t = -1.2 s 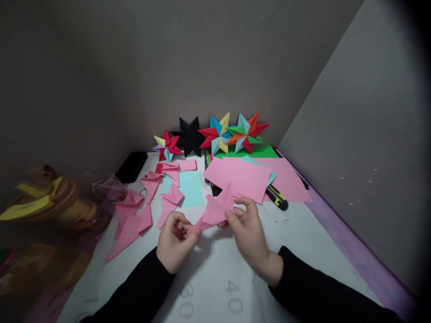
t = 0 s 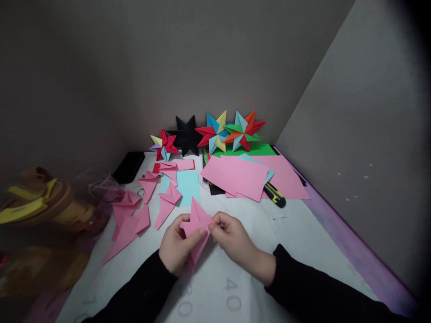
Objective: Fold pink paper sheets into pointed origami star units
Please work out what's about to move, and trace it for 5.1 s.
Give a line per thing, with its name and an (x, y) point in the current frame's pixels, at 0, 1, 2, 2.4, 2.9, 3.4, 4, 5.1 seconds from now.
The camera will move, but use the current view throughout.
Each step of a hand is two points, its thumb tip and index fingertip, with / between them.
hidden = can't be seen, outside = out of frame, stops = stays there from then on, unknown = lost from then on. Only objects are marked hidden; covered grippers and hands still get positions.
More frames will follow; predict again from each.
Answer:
folded pink origami unit: (197, 229) (195, 230) (182, 216) (180, 216) (202, 236) (209, 226) (208, 220) (208, 215)
left hand: (208, 229)/(199, 221) (202, 225)/(198, 223) (192, 213)/(188, 211) (185, 209)/(183, 207) (199, 222)/(192, 235) (181, 208)/(180, 219) (202, 229)/(202, 225) (169, 210)/(166, 207)
right hand: (210, 225)/(216, 233) (202, 234)/(209, 240) (197, 245)/(205, 249) (199, 241)/(211, 248) (208, 224)/(219, 233) (213, 215)/(219, 223) (208, 228)/(212, 224) (209, 225)/(213, 228)

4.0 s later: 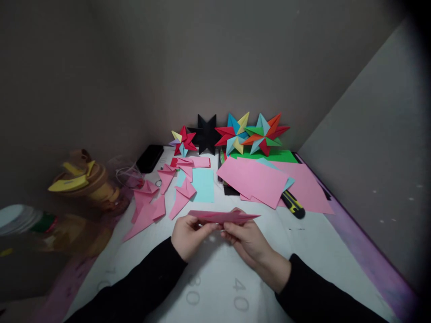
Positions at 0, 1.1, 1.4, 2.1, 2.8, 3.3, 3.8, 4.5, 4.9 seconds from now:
folded pink origami unit: (223, 217) (223, 212) (223, 216) (225, 216) (228, 214) (216, 233) (214, 221) (203, 206) (215, 223)
left hand: (216, 224)/(216, 221) (187, 201)/(184, 199) (202, 221)/(206, 214) (202, 220)/(204, 214) (200, 208)/(196, 191) (219, 232)/(215, 216) (207, 211)/(206, 219) (197, 203)/(197, 207) (203, 210)/(204, 203)
right hand: (223, 224)/(226, 221) (224, 222)/(227, 225) (224, 224)/(231, 234) (223, 224)/(225, 233) (226, 220)/(228, 226) (221, 241)/(223, 241) (219, 226)/(227, 236) (215, 232)/(220, 234) (223, 219)/(228, 229)

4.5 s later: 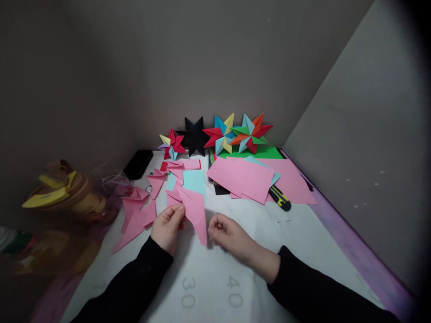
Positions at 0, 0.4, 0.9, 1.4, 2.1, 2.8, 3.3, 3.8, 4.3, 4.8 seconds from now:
folded pink origami unit: (194, 208) (206, 224) (203, 220) (212, 219) (213, 213) (207, 208) (207, 207) (207, 207) (203, 218) (202, 231)
left hand: (187, 206)/(188, 210) (193, 212)/(195, 205) (194, 212)/(191, 209) (198, 221)/(195, 209) (193, 215)/(190, 220) (186, 213)/(188, 217) (191, 212)/(189, 220) (191, 212)/(188, 220) (189, 213)/(184, 201) (198, 216)/(199, 214)
right hand: (207, 233)/(211, 234) (213, 219)/(220, 229) (216, 230)/(212, 205) (217, 216)/(218, 208) (219, 214)/(217, 214) (223, 210)/(218, 208) (220, 211)/(219, 210) (226, 208)/(222, 209) (213, 224)/(215, 223) (207, 239)/(210, 239)

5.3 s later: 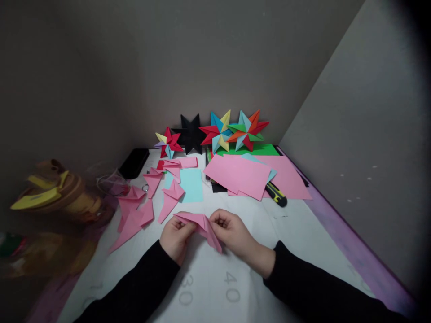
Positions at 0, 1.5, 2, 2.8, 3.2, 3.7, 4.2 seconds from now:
folded pink origami unit: (203, 225) (209, 235) (213, 241) (208, 215) (209, 214) (206, 222) (208, 216)
left hand: (200, 223)/(194, 224) (203, 232)/(205, 224) (207, 232)/(205, 233) (200, 239)/(208, 215) (200, 241)/(212, 221) (201, 234)/(206, 221) (194, 237)/(204, 229)
right hand: (208, 223)/(211, 227) (214, 225)/(211, 231) (215, 228)/(211, 232) (214, 228)/(205, 223) (214, 227)/(208, 229) (215, 230)/(206, 231) (213, 231)/(203, 232)

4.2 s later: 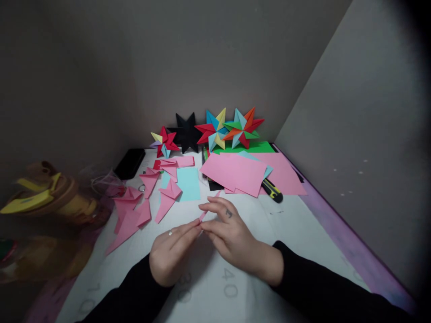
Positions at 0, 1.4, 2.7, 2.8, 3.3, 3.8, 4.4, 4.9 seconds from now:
folded pink origami unit: (205, 214) (204, 218) (213, 226) (214, 226) (210, 224) (196, 211) (208, 222) (207, 231)
left hand: (191, 235)/(200, 227) (191, 227)/(187, 228) (199, 230)/(203, 238) (199, 231)/(204, 240) (202, 230)/(201, 243) (188, 215)/(186, 227) (194, 224)/(197, 228) (196, 225)/(197, 234)
right hand: (210, 229)/(200, 230) (211, 219)/(215, 189) (204, 226)/(210, 204) (205, 225)/(211, 207) (204, 223)/(209, 204) (210, 214)/(218, 200) (201, 230)/(202, 231) (201, 234)/(206, 237)

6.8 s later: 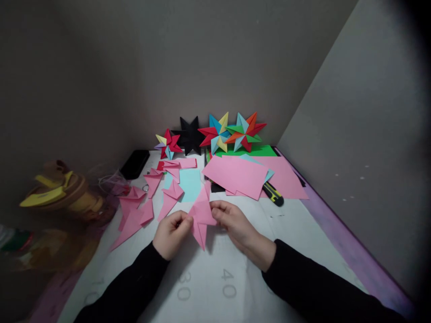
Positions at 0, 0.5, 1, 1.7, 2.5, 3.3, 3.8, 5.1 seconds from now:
folded pink origami unit: (201, 215) (219, 216) (225, 210) (212, 216) (210, 220) (211, 222) (205, 247) (212, 222)
left hand: (192, 216)/(190, 228) (211, 234)/(206, 247) (201, 224)/(202, 226) (188, 218)/(188, 226) (192, 221)/(193, 231) (200, 228)/(200, 235) (198, 256)/(207, 260) (198, 227)/(194, 237)
right hand: (211, 211)/(211, 213) (211, 211)/(216, 215) (216, 207)/(220, 208) (207, 222)/(208, 223) (207, 229)/(210, 231) (204, 234)/(207, 241) (212, 233)/(206, 240) (208, 230)/(213, 235)

